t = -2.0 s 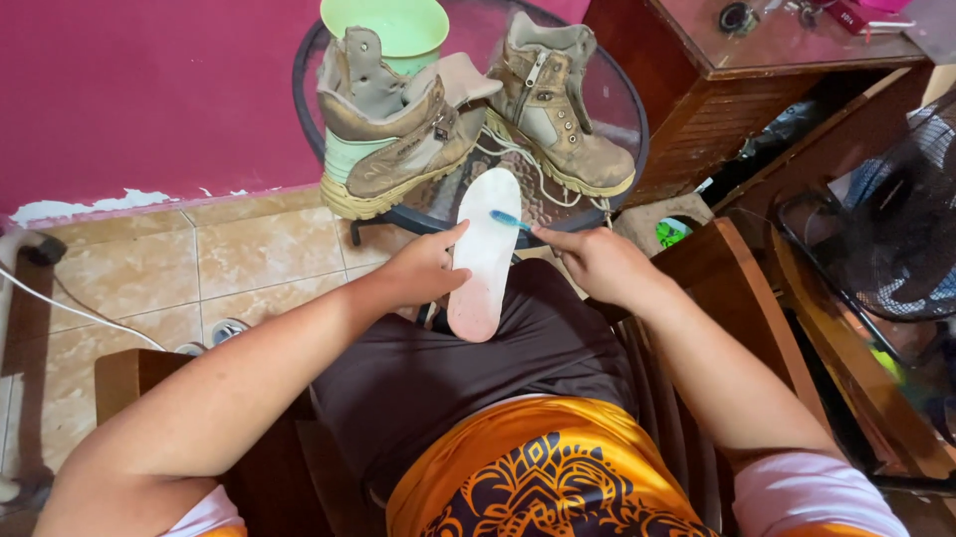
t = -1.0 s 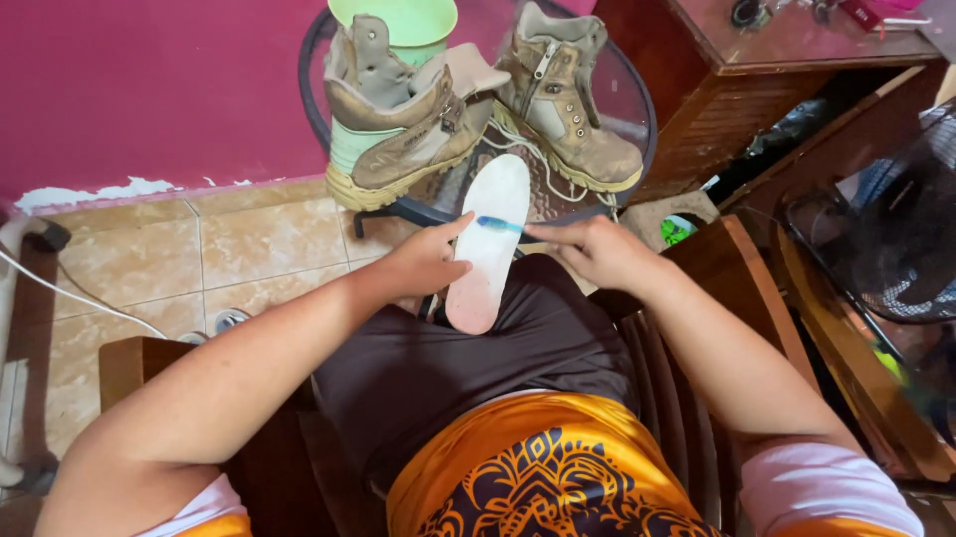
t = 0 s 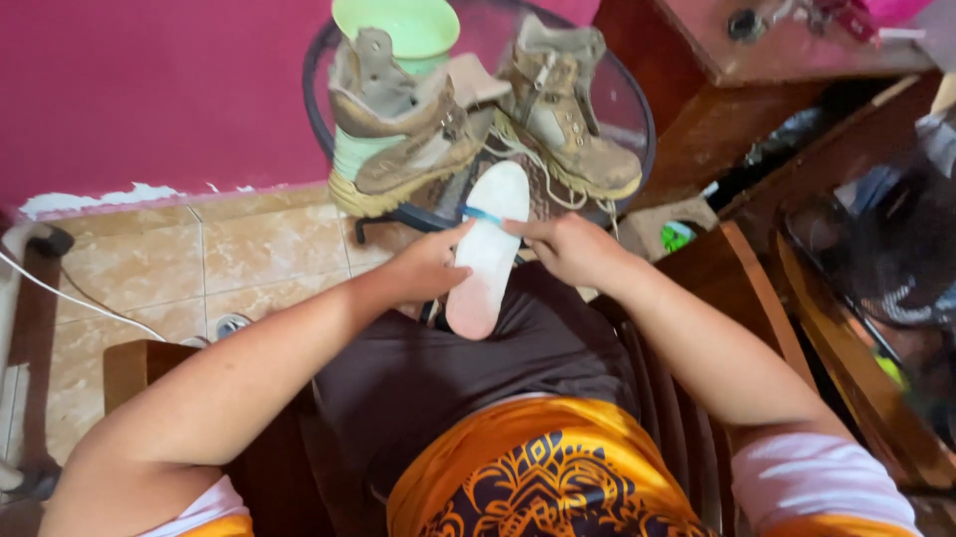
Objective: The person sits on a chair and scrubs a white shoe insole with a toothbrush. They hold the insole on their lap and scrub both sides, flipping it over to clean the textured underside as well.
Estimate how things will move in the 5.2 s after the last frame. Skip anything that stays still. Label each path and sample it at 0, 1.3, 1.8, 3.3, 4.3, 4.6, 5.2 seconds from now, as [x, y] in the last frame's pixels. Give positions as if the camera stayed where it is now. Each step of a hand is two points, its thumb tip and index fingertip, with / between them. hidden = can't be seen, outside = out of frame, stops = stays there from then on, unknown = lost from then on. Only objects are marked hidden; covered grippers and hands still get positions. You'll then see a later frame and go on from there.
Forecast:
blue toothbrush: [503, 224] [518, 220] [542, 203] [528, 231] [527, 326] [509, 344] [492, 325]
right hand: [537, 243]/[505, 227] [553, 247]/[521, 223] [571, 240]/[548, 212] [564, 262]/[530, 236] [558, 330]/[526, 323] [541, 347]/[509, 342] [524, 337]/[494, 325]

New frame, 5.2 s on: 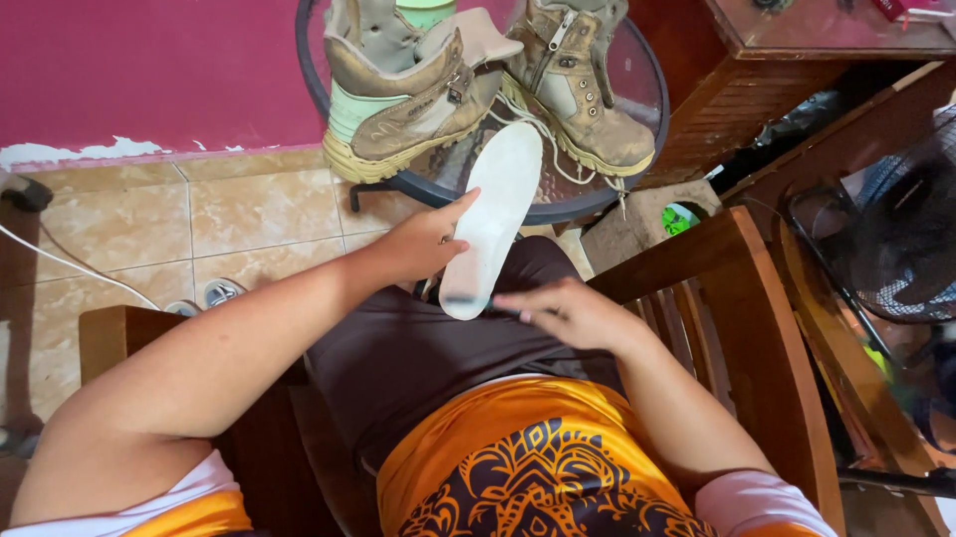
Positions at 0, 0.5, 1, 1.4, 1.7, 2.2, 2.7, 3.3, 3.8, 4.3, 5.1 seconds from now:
blue toothbrush: [491, 303] [544, 202] [523, 178] [522, 176] [537, 159] [523, 173] [528, 170] [552, 167] [532, 187] [515, 192] [524, 207]
right hand: [524, 316]/[494, 303] [577, 234]/[552, 211] [557, 206]/[524, 185] [551, 208]/[519, 186] [565, 194]/[538, 166] [556, 204]/[527, 182] [553, 205]/[529, 181] [582, 206]/[556, 178] [567, 222]/[535, 194] [550, 222]/[520, 198] [560, 232]/[530, 209]

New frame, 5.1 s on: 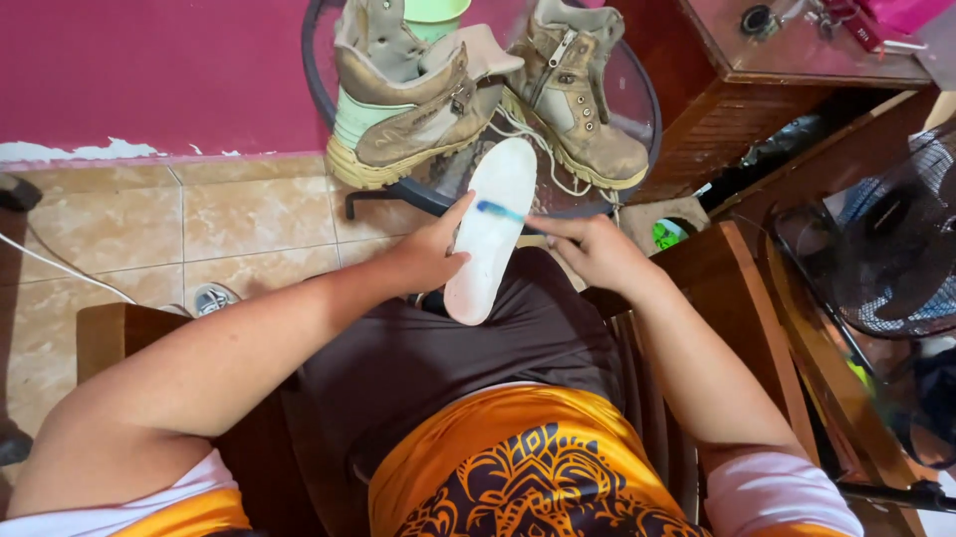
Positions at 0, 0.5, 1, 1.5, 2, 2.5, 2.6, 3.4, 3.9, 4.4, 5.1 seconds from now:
white shoe insole: [490, 231] [492, 230] [493, 230] [493, 229] [491, 228] [488, 235] [488, 236] [541, 228] [544, 214] [513, 213] [510, 199]
blue toothbrush: [523, 219] [501, 253] [510, 263] [498, 313] [520, 255] [536, 215] [534, 211] [591, 229] [615, 168] [570, 169] [524, 224]
left hand: [466, 254]/[471, 193] [466, 252]/[473, 196] [457, 256]/[474, 200] [459, 259]/[473, 196] [468, 261]/[473, 196] [465, 258]/[473, 197] [463, 258]/[473, 199] [498, 257]/[520, 216] [497, 223]/[511, 232] [493, 259]/[483, 208] [481, 262]/[474, 226]
right hand: [557, 245]/[528, 222] [542, 275]/[509, 256] [551, 283]/[516, 265] [538, 321]/[502, 312] [554, 277]/[525, 261] [569, 244]/[535, 220] [565, 240]/[533, 216] [578, 247]/[572, 231] [575, 190]/[594, 164] [578, 193]/[565, 184] [550, 239]/[533, 226]

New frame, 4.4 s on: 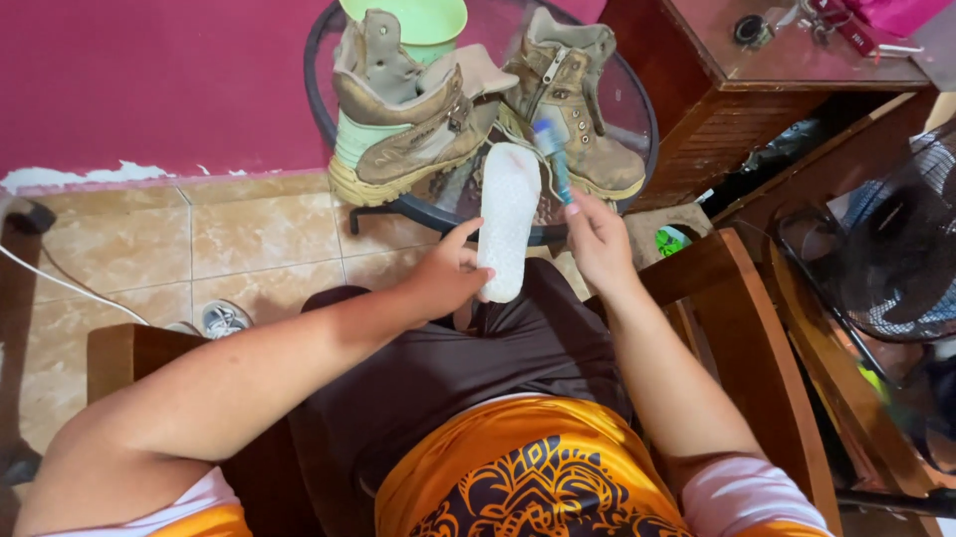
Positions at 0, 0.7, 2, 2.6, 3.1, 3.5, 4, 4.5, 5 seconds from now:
white shoe insole: [508, 224] [505, 210] [500, 223] [499, 223] [499, 231] [495, 238] stops
blue toothbrush: [563, 179] [518, 235] [535, 244] [535, 230] [540, 197] [530, 200] [523, 199] [530, 197] [539, 172]
left hand: [489, 270]/[478, 219] [477, 273]/[470, 238] [474, 274]/[479, 226] [476, 280]/[481, 232] [482, 282]/[484, 234] [484, 272]/[486, 233] [487, 271]/[482, 232] [488, 272]/[480, 234] [500, 287]/[492, 241]
right hand: [572, 202]/[559, 194] [545, 249]/[528, 236] [561, 265]/[542, 244] [568, 252]/[541, 234] [573, 218]/[549, 204] [559, 224]/[528, 208] [553, 218]/[529, 212] [556, 221]/[526, 204] [568, 200]/[546, 188]

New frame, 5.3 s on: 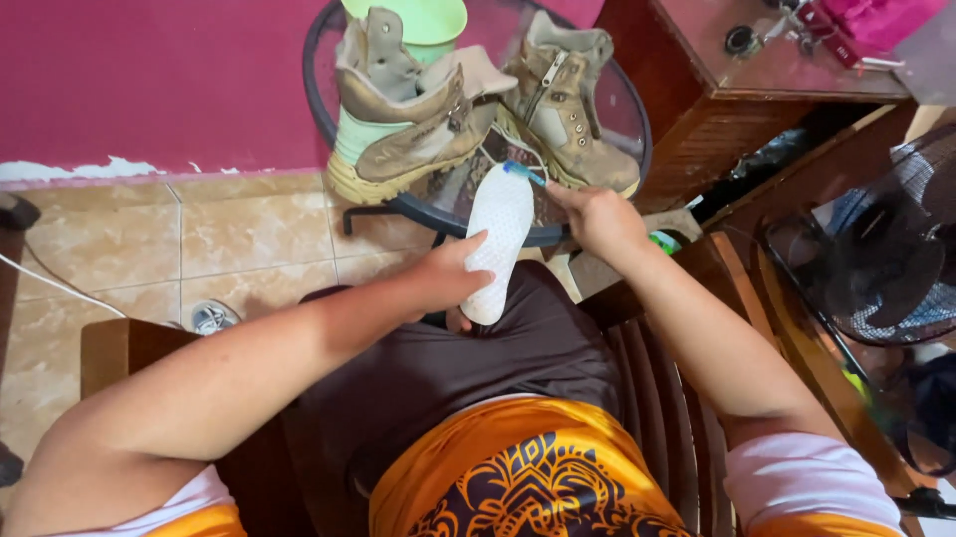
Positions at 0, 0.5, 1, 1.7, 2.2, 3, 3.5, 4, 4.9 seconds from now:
white shoe insole: [497, 242] [496, 249] [504, 244] [502, 239] [508, 234] [504, 232] [511, 220] [512, 213] [511, 201]
blue toothbrush: [542, 182] [531, 196] [548, 223] [566, 210] [536, 254] [543, 210] [550, 220] [509, 259] [528, 226]
left hand: [490, 276]/[483, 236] [491, 280]/[476, 249] [486, 271]/[482, 235] [481, 268]/[480, 231] [487, 266]/[479, 226] [486, 267]/[480, 233] [482, 271]/[474, 221] [481, 272]/[461, 238] [477, 255]/[457, 202]
right hand: [568, 210]/[544, 192] [562, 223]/[536, 201] [582, 241]/[556, 225] [595, 240]/[570, 218] [571, 275]/[544, 260] [570, 228]/[549, 216] [581, 243]/[559, 223] [543, 277]/[510, 264] [568, 252]/[538, 232]

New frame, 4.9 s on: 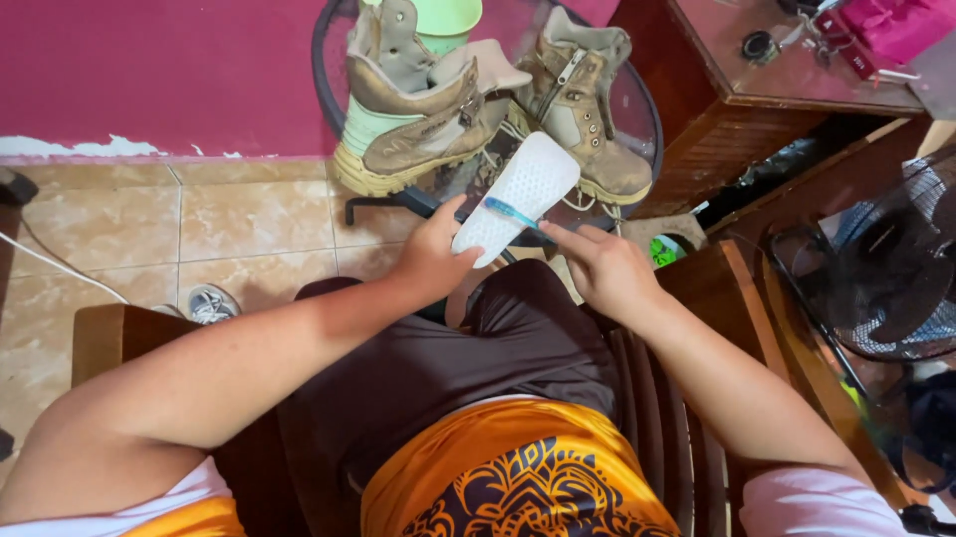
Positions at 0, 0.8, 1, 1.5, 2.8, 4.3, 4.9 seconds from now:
white shoe insole: [517, 197] [520, 191] [521, 192] [522, 187] [513, 191] [496, 211] [501, 219]
blue toothbrush: [533, 224] [528, 221] [501, 255] [523, 238] [547, 251] [529, 224] [525, 216]
left hand: [480, 251]/[462, 196] [480, 241]/[475, 222] [478, 246]/[481, 221] [473, 224]/[482, 213] [469, 223]/[472, 209] [478, 258]/[454, 232] [477, 261]/[485, 225]
right hand: [573, 252]/[543, 230] [550, 262]/[525, 245] [538, 283]/[511, 266] [548, 275]/[527, 247] [567, 278]/[554, 260] [564, 248]/[534, 226] [559, 235]/[529, 220]

